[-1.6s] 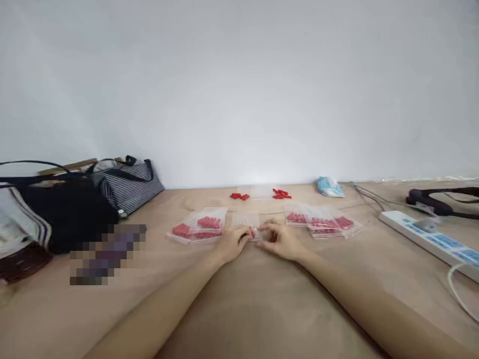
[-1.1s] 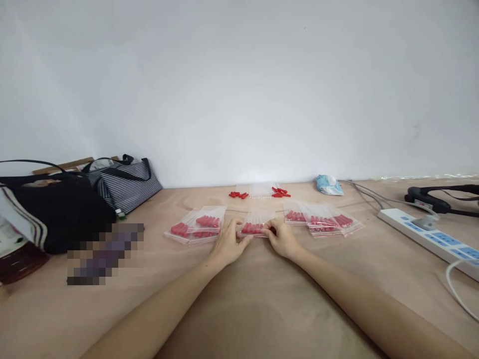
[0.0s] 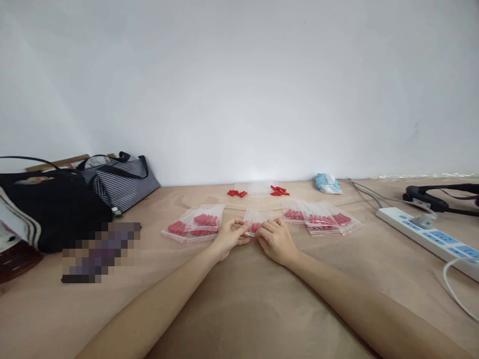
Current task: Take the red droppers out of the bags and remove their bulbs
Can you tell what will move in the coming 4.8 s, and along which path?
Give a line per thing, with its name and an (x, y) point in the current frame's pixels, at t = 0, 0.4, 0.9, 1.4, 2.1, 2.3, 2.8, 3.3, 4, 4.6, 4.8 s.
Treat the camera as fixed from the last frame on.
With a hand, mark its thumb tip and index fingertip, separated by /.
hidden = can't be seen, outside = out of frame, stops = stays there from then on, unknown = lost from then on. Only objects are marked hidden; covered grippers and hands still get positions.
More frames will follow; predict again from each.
clear zip bag: (255, 222) (255, 222) (256, 223) (253, 226) (249, 234) stops
bunch of red-bulb droppers: hidden hidden hidden hidden hidden hidden hidden hidden (256, 233) (269, 228) (284, 218)
left hand: (251, 226)/(247, 226) (250, 228)/(240, 222) (254, 233)/(245, 224) (252, 237)/(247, 224) (250, 243)/(253, 227) (250, 241)/(251, 229) (249, 239)/(248, 227) (250, 244)/(250, 234) (250, 243)/(245, 224) stops
right hand: (259, 235)/(258, 240) (252, 237)/(251, 236) (256, 232)/(254, 237) (256, 225)/(254, 232) (262, 235)/(264, 236) (262, 244)/(260, 237) (259, 244)/(259, 233) (258, 238)/(259, 234) (258, 243)/(255, 225) (270, 235)/(268, 229) (287, 223)/(287, 216)

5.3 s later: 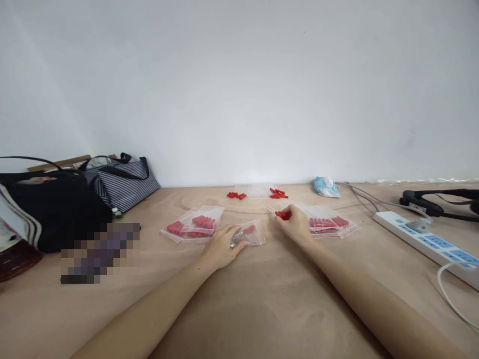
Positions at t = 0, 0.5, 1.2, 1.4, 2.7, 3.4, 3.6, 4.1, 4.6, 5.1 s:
clear zip bag: (249, 234) (248, 235) (249, 229) (250, 229) (180, 221) (176, 223) stops
clear zip bag: (206, 218) (206, 218) (206, 218) (206, 218) (206, 218) (209, 214) (226, 217) (240, 223) stops
bunch of red-bulb droppers: (282, 214) (275, 224) (278, 225) (278, 225) (259, 229) (269, 226) (276, 224) stops
left hand: (245, 242)/(243, 228) (246, 242)/(242, 226) (248, 245)/(246, 227) (248, 245)/(249, 232) (197, 233)/(201, 231) (207, 221)/(209, 224) (239, 226)/(238, 228) (248, 239)/(249, 239) (245, 240)/(246, 243) (246, 240)/(245, 243)
right hand: (278, 216)/(282, 216) (269, 226)/(271, 224) (292, 212)/(290, 213) (281, 219)/(281, 219) (253, 233)/(253, 231) (264, 236)/(264, 235) (262, 239)/(262, 234) (262, 230)/(260, 233) (257, 237)/(257, 233) (255, 233)/(250, 235)

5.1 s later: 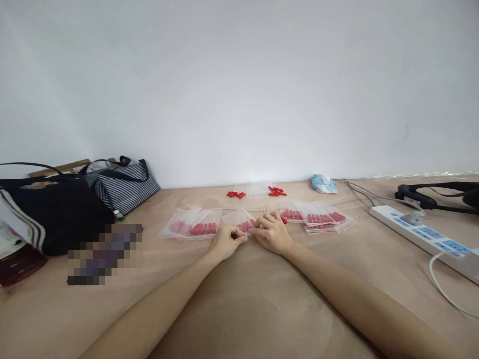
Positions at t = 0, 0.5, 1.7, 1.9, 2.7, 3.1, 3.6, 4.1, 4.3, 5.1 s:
clear zip bag: (239, 220) (240, 221) (259, 246) (254, 250) (246, 247) (244, 248) (244, 250) (246, 249) (247, 248) (242, 241)
bunch of red-bulb droppers: hidden hidden hidden hidden hidden (256, 244) (262, 241) (265, 243) (266, 240) (299, 201)
left hand: (247, 238)/(245, 240) (250, 235)/(249, 234) (242, 254)/(257, 234) (245, 258)/(251, 241) (237, 251)/(241, 240) (237, 252)/(241, 240) (235, 252)/(241, 239) (234, 250)/(239, 239) (234, 249)/(238, 238) (230, 244)/(232, 233)
right hand: (255, 231)/(251, 233) (255, 232)/(251, 236) (276, 244)/(279, 251) (271, 248)/(268, 242) (253, 261)/(249, 244) (256, 259)/(256, 248) (261, 252)/(258, 247) (261, 266)/(260, 250) (260, 258)/(258, 249) (291, 201)/(291, 197)

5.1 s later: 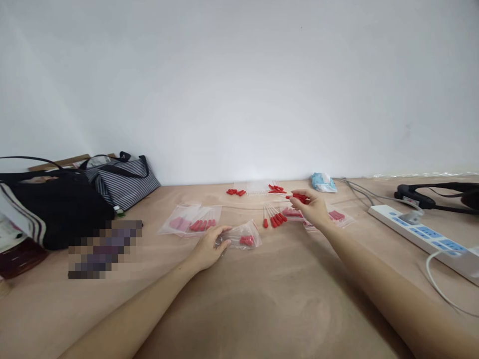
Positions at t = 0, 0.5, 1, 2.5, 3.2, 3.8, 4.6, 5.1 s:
clear zip bag: (241, 237) (242, 236) (242, 238) (245, 244) (179, 216) (175, 220) stops
clear zip bag: (204, 220) (204, 220) (204, 220) (204, 220) (204, 220) (222, 220) (236, 221) (235, 222)
bunch of red-bulb droppers: (299, 198) (270, 220) stops
left hand: (229, 241)/(232, 229) (229, 241)/(233, 231) (232, 244)/(237, 233) (233, 233)/(231, 236) (175, 213)/(173, 212) (220, 229)/(222, 233) (245, 235)/(244, 238) (243, 234)/(248, 231)
right hand: (290, 199)/(290, 195) (266, 222)/(266, 221) (261, 236)/(262, 237) (278, 220)/(271, 217) (276, 222)/(273, 218) (269, 231)/(267, 228) (250, 232)/(248, 236) (246, 237)/(248, 240)

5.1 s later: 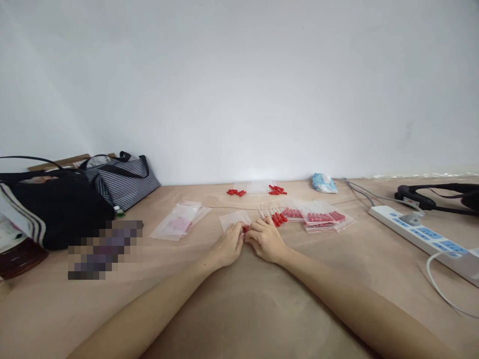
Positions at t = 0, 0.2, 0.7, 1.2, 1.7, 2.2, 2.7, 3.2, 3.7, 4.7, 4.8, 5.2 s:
clear zip bag: (236, 222) (236, 226) (243, 238) (241, 244) (240, 245) (240, 242) (239, 242) (239, 243) (239, 246) (233, 252) (230, 255) (233, 259)
bunch of red-bulb droppers: hidden hidden hidden (253, 242) (254, 243) (262, 237) (275, 202) (257, 222) (253, 224) (260, 221) stops
few red-bulb droppers: hidden hidden hidden hidden hidden (244, 235) (244, 235) (244, 235) (243, 237) (244, 245) stops
left hand: (243, 234)/(249, 232) (238, 231)/(243, 228) (233, 244)/(238, 231) (233, 246)/(234, 240) (232, 247)/(233, 240) (231, 245)/(231, 239) (230, 245)/(232, 239) (231, 246)/(232, 239) (229, 242)/(228, 241) (224, 222)/(226, 221) (221, 219)/(222, 214) (233, 219)/(235, 214)
right hand: (246, 238)/(248, 241) (244, 243)/(245, 248) (257, 243)/(259, 244) (250, 258)/(250, 244) (255, 255)/(252, 243) (259, 246)/(255, 238) (272, 204)/(272, 203) (259, 224)/(254, 224) (259, 226)/(257, 228) (249, 251)/(257, 245) (250, 253)/(255, 244) (252, 254)/(257, 249)

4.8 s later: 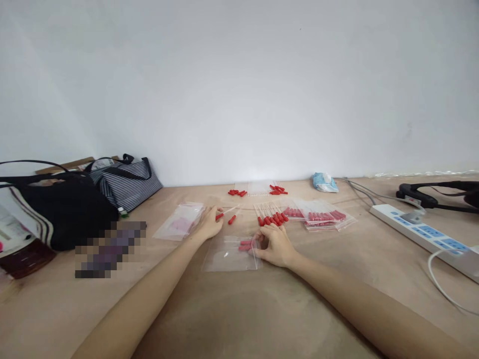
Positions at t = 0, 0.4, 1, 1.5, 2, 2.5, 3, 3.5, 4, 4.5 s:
clear zip bag: (178, 220) (178, 220) (178, 220) (178, 220) (178, 220) (178, 220) (187, 219) (211, 230) (182, 220) (178, 226)
clear zip bag: (232, 254) (235, 259) (241, 267) (239, 269) (239, 268) (224, 239) (188, 221) (212, 232) (183, 221) (178, 228)
clear zip bag: (185, 223) (185, 223) (185, 223) (185, 223) (185, 223) (185, 223) (186, 225) (210, 240) (218, 242) (227, 236)
few red-bulb droppers: (245, 245) (246, 248) (247, 249) (258, 251) (278, 240) (267, 203) (255, 219) (250, 217) stops
left hand: (223, 219)/(224, 214) (235, 219)/(236, 214) (240, 249)/(245, 236) (240, 253)/(247, 242) (239, 255)/(245, 243) (219, 226)/(215, 228) (181, 216)/(171, 212) (208, 225)/(205, 219) (177, 219)/(171, 211) (230, 261)/(229, 252)
right hand: (251, 252)/(256, 244) (253, 254)/(258, 248) (253, 254)/(251, 244) (254, 261)/(259, 252) (278, 248)/(276, 244) (265, 204)/(260, 201) (253, 222)/(256, 220) (239, 235)/(240, 236) (224, 261)/(222, 240) (245, 249)/(233, 242)

